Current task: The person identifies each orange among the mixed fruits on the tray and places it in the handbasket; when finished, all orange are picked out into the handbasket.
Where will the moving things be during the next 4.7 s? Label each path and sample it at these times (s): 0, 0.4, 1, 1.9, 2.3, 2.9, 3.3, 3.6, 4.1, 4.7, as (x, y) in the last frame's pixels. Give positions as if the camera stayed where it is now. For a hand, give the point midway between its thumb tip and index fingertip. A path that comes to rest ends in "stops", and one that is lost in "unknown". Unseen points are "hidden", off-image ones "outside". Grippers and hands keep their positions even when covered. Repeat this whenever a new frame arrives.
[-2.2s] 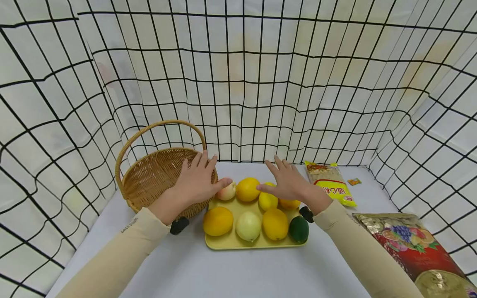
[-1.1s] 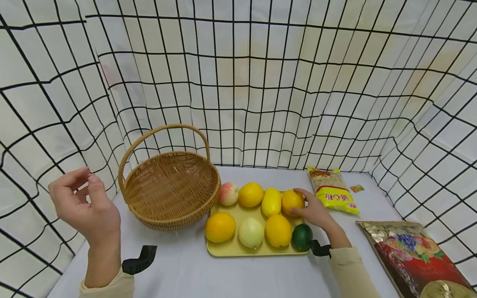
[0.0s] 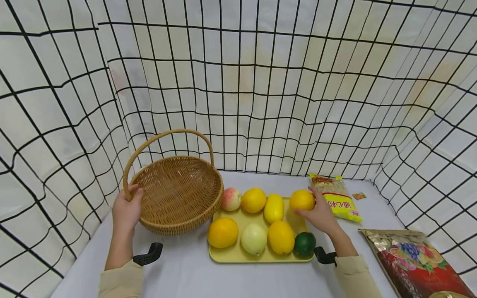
orange: (302, 202) (293, 194) (256, 190) (227, 190) (224, 190) (210, 191) (201, 192) (193, 193) (181, 201) (175, 205)
left hand: (130, 185) (131, 188) (133, 193) (131, 194) (128, 196) stops
right hand: (292, 196) (283, 190) (249, 186) (219, 184) (216, 186) (200, 187) (189, 189) (181, 189) (169, 196) (163, 200)

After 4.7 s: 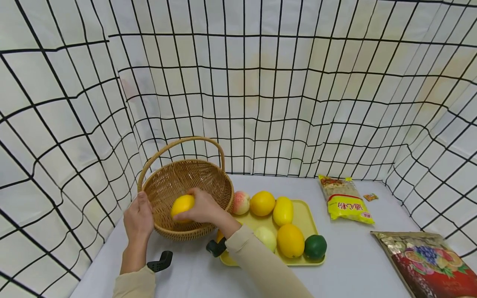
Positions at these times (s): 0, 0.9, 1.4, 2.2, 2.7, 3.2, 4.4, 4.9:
orange: (291, 241) (291, 241) (291, 241) (291, 241) (291, 241) (291, 241) (289, 240) (290, 222)
right hand: (173, 204) (173, 202) (178, 200) (217, 200) (239, 206) (269, 203) (274, 236) (277, 217)

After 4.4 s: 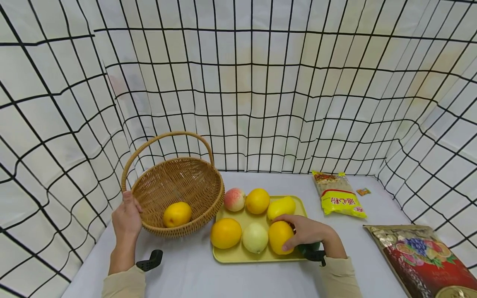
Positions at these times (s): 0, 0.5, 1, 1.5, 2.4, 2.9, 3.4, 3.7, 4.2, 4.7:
orange: (281, 237) (282, 219) (273, 203) (264, 199) (231, 192) (225, 189) (204, 193) (197, 196) (189, 198) (189, 204)
right hand: (267, 233) (271, 214) (262, 196) (253, 192) (220, 186) (213, 184) (193, 189) (186, 190) (176, 193) (178, 199)

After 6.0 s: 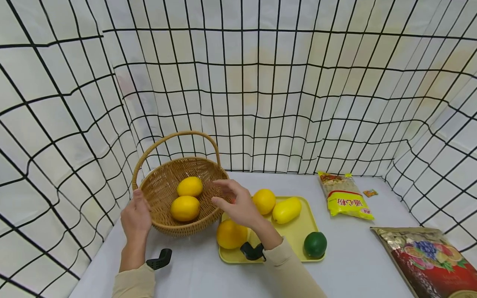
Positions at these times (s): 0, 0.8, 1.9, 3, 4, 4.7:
orange: (264, 201) (264, 201) (264, 201) (272, 191) (243, 196) (224, 195)
right hand: (204, 190) (254, 184) (253, 195) (261, 186) (234, 190) (216, 191)

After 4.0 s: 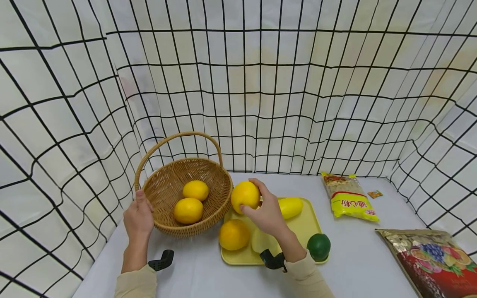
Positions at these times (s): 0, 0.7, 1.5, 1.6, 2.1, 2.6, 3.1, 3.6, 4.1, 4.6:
orange: (245, 197) (226, 196) (210, 199) (208, 199) (202, 207) (201, 213) (212, 199) stops
right hand: (237, 191) (218, 191) (200, 192) (198, 193) (192, 201) (194, 206) (201, 205) (217, 208) (219, 213) (217, 224)

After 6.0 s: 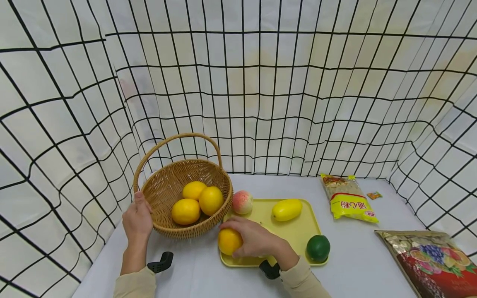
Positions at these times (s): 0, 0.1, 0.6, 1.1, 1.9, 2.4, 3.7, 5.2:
orange: (230, 240) (230, 240) (229, 238) (233, 228) (238, 204) (234, 203) (218, 196) (193, 218)
right hand: (218, 241) (218, 241) (215, 237) (219, 223) (229, 196) (226, 200) (211, 192) (186, 205)

